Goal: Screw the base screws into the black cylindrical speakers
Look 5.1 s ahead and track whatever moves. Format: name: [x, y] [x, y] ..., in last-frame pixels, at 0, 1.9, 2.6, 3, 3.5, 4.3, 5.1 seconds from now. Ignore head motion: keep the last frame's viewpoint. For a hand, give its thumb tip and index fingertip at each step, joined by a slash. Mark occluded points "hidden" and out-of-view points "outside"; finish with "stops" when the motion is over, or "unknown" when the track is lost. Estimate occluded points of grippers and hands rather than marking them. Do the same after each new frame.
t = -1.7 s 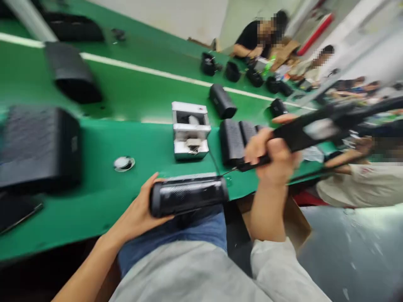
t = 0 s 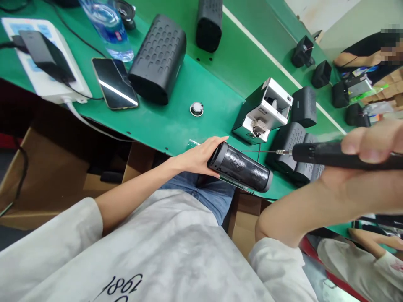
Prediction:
black electric screwdriver: hidden [388, 139] [374, 110] [350, 131] [293, 182] [310, 178] [401, 103]
black cylindrical speaker: [241, 168] [240, 168] [241, 167] [241, 168] [237, 169] [230, 165] [241, 168]

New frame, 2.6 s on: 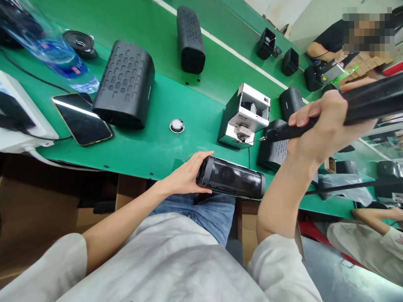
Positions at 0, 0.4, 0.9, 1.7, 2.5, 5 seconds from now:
black electric screwdriver: [340, 111] [318, 142] [261, 224] [278, 218] [362, 102] outside
black cylindrical speaker: [231, 178] [231, 180] [227, 182] [220, 178] [232, 178] [231, 178]

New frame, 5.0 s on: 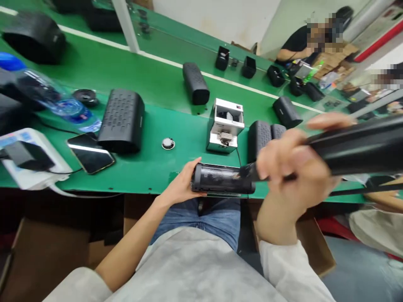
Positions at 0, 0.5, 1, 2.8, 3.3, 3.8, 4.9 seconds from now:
black electric screwdriver: [331, 154] [288, 87] [283, 92] hidden hidden hidden [306, 102]
black cylindrical speaker: [223, 180] [224, 179] [223, 179] [229, 182] [230, 185] [224, 180] [223, 178]
left hand: [206, 193]/[201, 158] [205, 194]/[201, 158] [207, 194]/[201, 156] [209, 198]/[203, 158] [209, 202]/[204, 158] [206, 195]/[202, 157] [205, 192]/[199, 156]
right hand: [292, 122]/[307, 118] [258, 81]/[266, 88] [271, 74]/[270, 89] unknown

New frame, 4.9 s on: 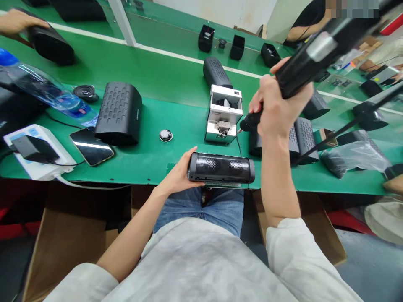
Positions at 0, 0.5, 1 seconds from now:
black electric screwdriver: [302, 69] [370, 192] [362, 195]
right hand: [259, 61]/[273, 73] outside [371, 188]/outside

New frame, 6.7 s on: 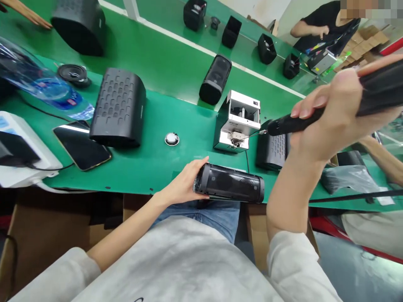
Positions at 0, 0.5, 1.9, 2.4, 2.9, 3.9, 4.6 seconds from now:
black electric screwdriver: [343, 102] [319, 95] [310, 114] [285, 119] [244, 128] [328, 130] [325, 121]
right hand: [342, 72]/[357, 64] [307, 80]/[318, 77] [311, 90]/[319, 89] unknown

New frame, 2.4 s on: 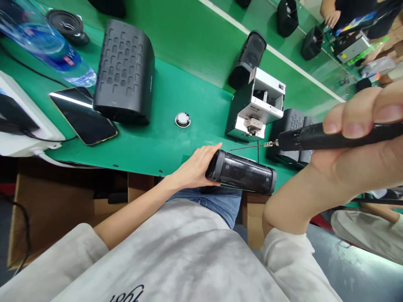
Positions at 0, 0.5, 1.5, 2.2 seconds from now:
black electric screwdriver: [349, 103] [316, 105] outside [395, 110]

